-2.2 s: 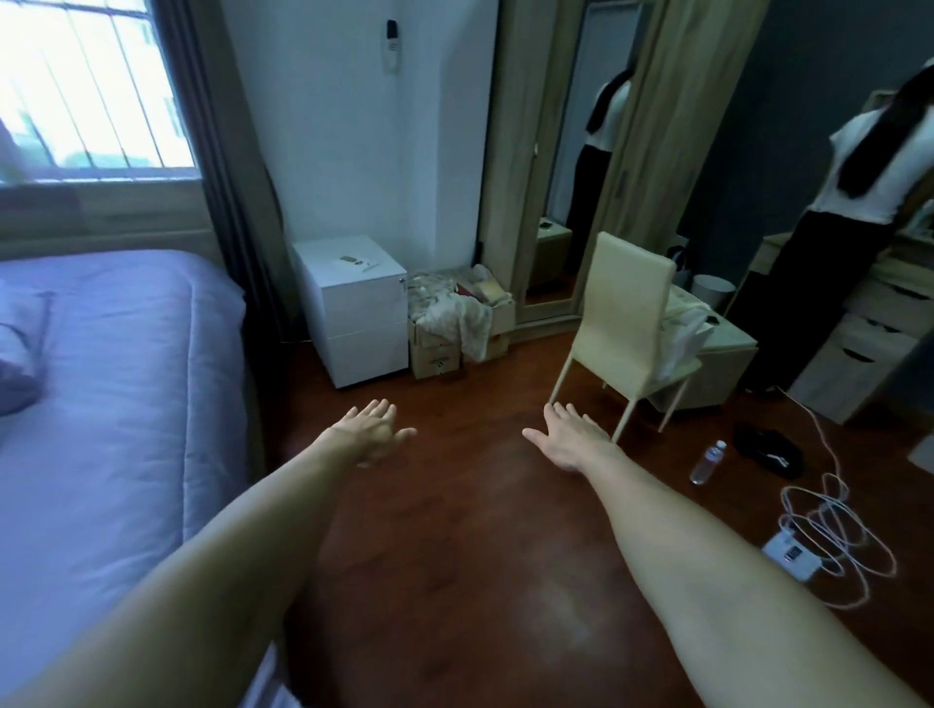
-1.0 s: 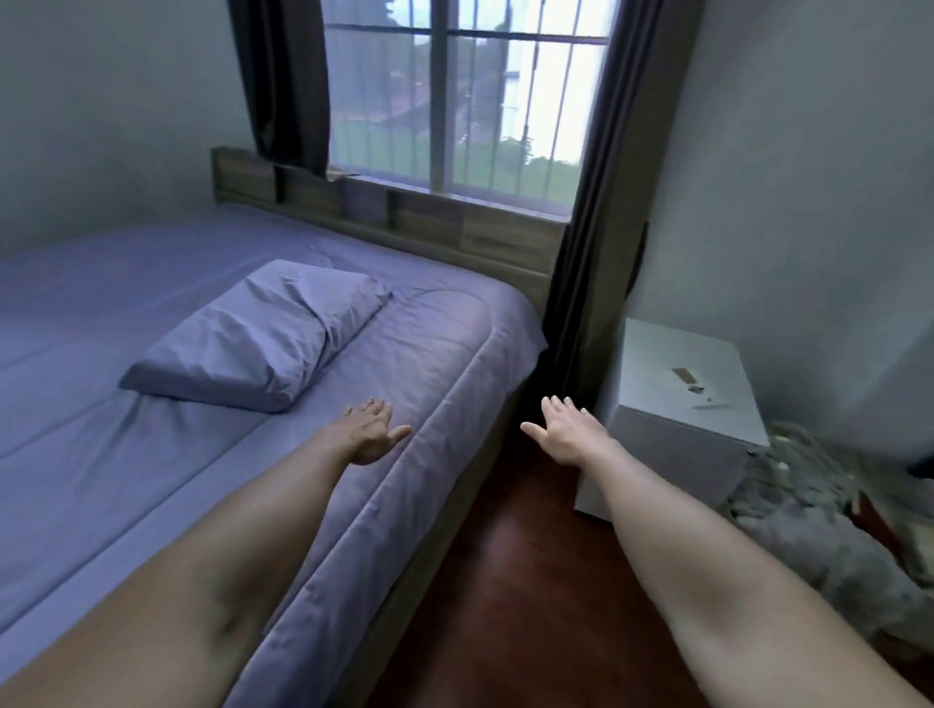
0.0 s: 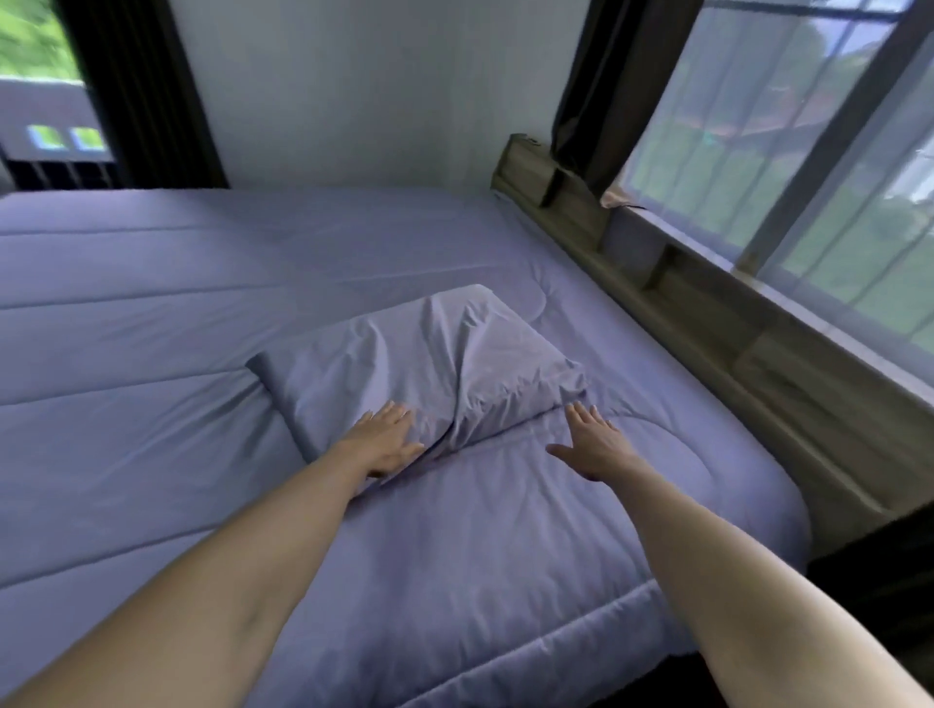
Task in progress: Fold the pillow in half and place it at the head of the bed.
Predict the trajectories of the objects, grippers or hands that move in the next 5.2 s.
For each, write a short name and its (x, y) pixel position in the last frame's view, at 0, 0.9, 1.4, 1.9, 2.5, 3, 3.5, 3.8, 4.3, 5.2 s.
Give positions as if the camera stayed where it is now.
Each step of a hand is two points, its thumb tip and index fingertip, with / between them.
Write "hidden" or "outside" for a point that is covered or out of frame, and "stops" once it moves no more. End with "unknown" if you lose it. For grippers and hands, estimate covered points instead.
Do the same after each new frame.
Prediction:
lavender pillow: (416, 372) (440, 360) (448, 369) (440, 435) (432, 479) (436, 480) (437, 479) (431, 477) stops
left hand: (421, 440)/(409, 403) (412, 431)/(401, 403) (397, 423)/(398, 425) (370, 496)/(374, 500) (325, 622)/(330, 594) (299, 640)/(307, 638) (238, 635)/(225, 686) (217, 671)/(225, 676) (235, 640)/(160, 662) (525, 518)/(489, 486)
right hand: (546, 439)/(570, 396) (517, 391)/(506, 370) (522, 387)/(525, 387) (534, 462)/(539, 459) (554, 514)/(555, 516) (574, 545)/(578, 545) (482, 550)/(482, 577) (471, 575)/(478, 586) (509, 566)/(516, 587) (630, 520)/(630, 531)

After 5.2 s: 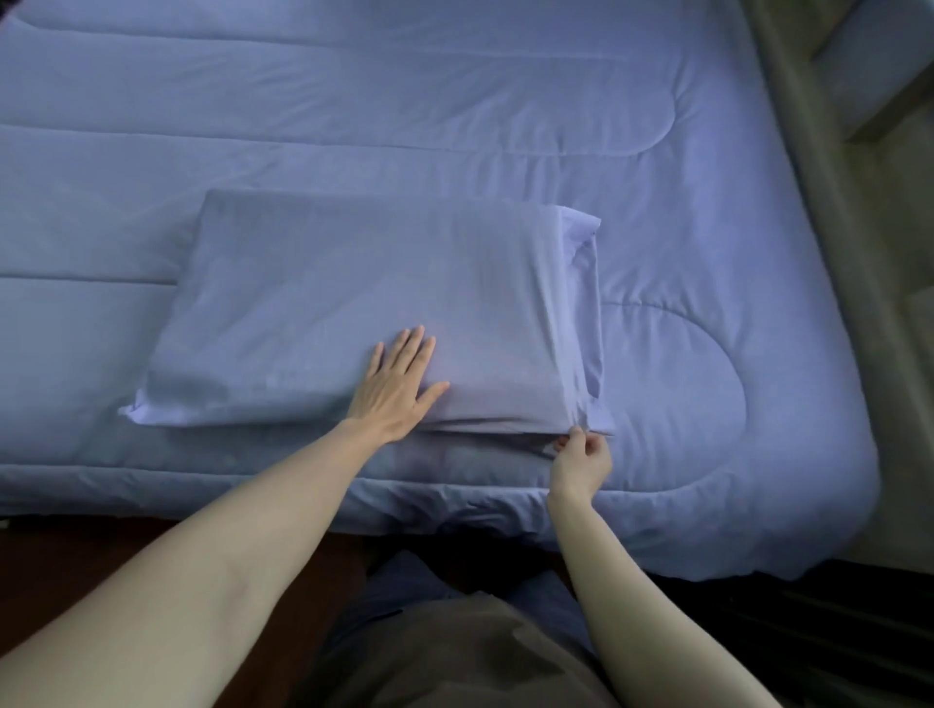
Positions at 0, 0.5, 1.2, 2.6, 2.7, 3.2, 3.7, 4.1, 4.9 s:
lavender pillow: (376, 309) (377, 312) (377, 312) (377, 312) (377, 312) (377, 312) (377, 312) (386, 314) (393, 320)
left hand: (443, 382)/(427, 335) (416, 338)/(401, 300) (305, 236)/(284, 201) (381, 327)/(376, 285) (382, 287)/(374, 242) (378, 256)/(369, 219) (348, 256)/(340, 220) (321, 215)/(309, 191) (308, 177)/(309, 177)
right hand: (577, 432)/(566, 442) (520, 322)/(534, 312) (427, 237)/(458, 201) (438, 310)/(465, 273) (449, 268)/(477, 226) (437, 253)/(459, 214) (401, 259)/(413, 223) (440, 233)/(463, 205) (502, 236)/(532, 227)

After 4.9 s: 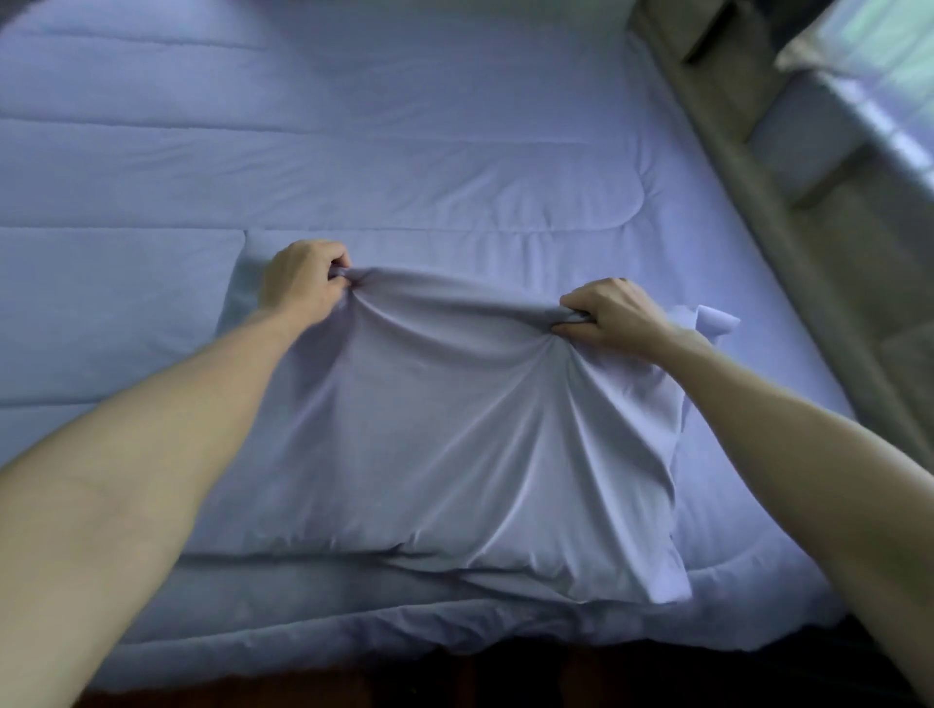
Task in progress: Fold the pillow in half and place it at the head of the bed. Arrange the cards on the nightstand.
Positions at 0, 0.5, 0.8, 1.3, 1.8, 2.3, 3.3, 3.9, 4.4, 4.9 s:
lavender pillow: (445, 423) (703, 331) (921, 300) (928, 372) (901, 369) (885, 363) (871, 333) stops
left hand: (341, 276)/(342, 276) (641, 150)/(650, 146) (918, 102)/(928, 101) outside outside outside outside outside outside outside
right hand: (558, 328)/(595, 320) (912, 309)/outside outside outside outside outside outside outside outside outside

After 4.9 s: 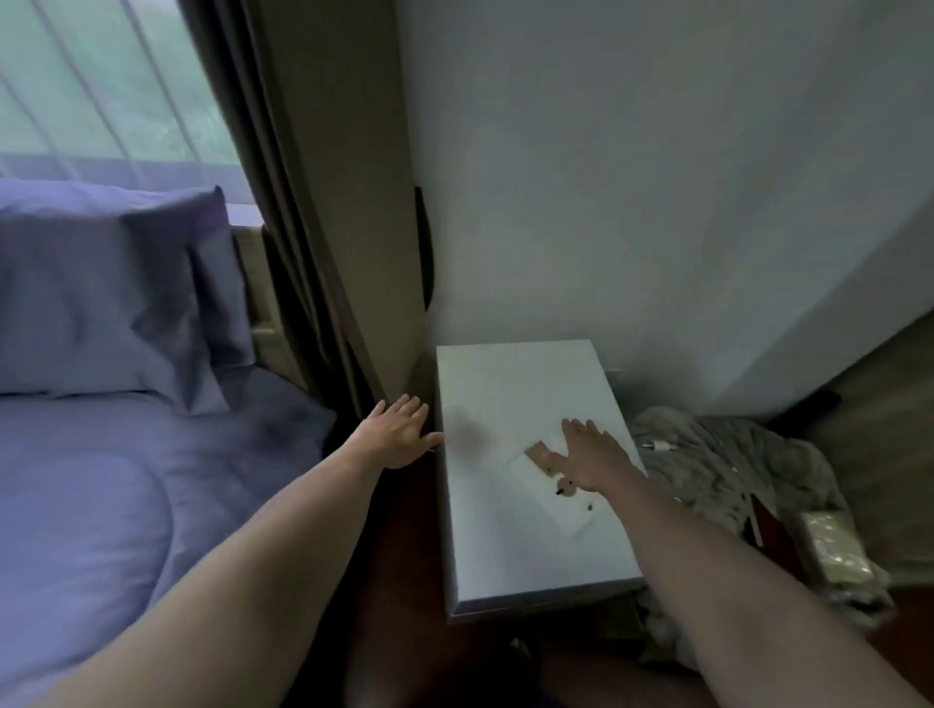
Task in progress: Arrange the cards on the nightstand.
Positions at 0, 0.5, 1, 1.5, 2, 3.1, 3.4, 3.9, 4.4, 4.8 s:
white picture frame with cartoon card: (559, 483) (559, 483) (559, 483) (565, 484) (561, 484) (556, 450) (546, 458) (542, 459) (536, 464) (534, 453)
left hand: (448, 433)/(429, 400) (539, 492)/(514, 458) (559, 499)/(525, 455) (559, 501)/(523, 456) (574, 537)/(541, 504) (542, 462)/(516, 450) (529, 461)/(503, 447) (528, 462)/(498, 445) (525, 479)/(499, 464) (520, 474)/(504, 453)
right hand: (549, 454)/(570, 418) (568, 469)/(563, 441) (555, 468)/(545, 435) (558, 471)/(553, 439) (603, 489)/(604, 473) (608, 454)/(588, 442) (593, 450)/(573, 441) (585, 466)/(573, 449) (574, 485)/(564, 462) (567, 471)/(555, 449)

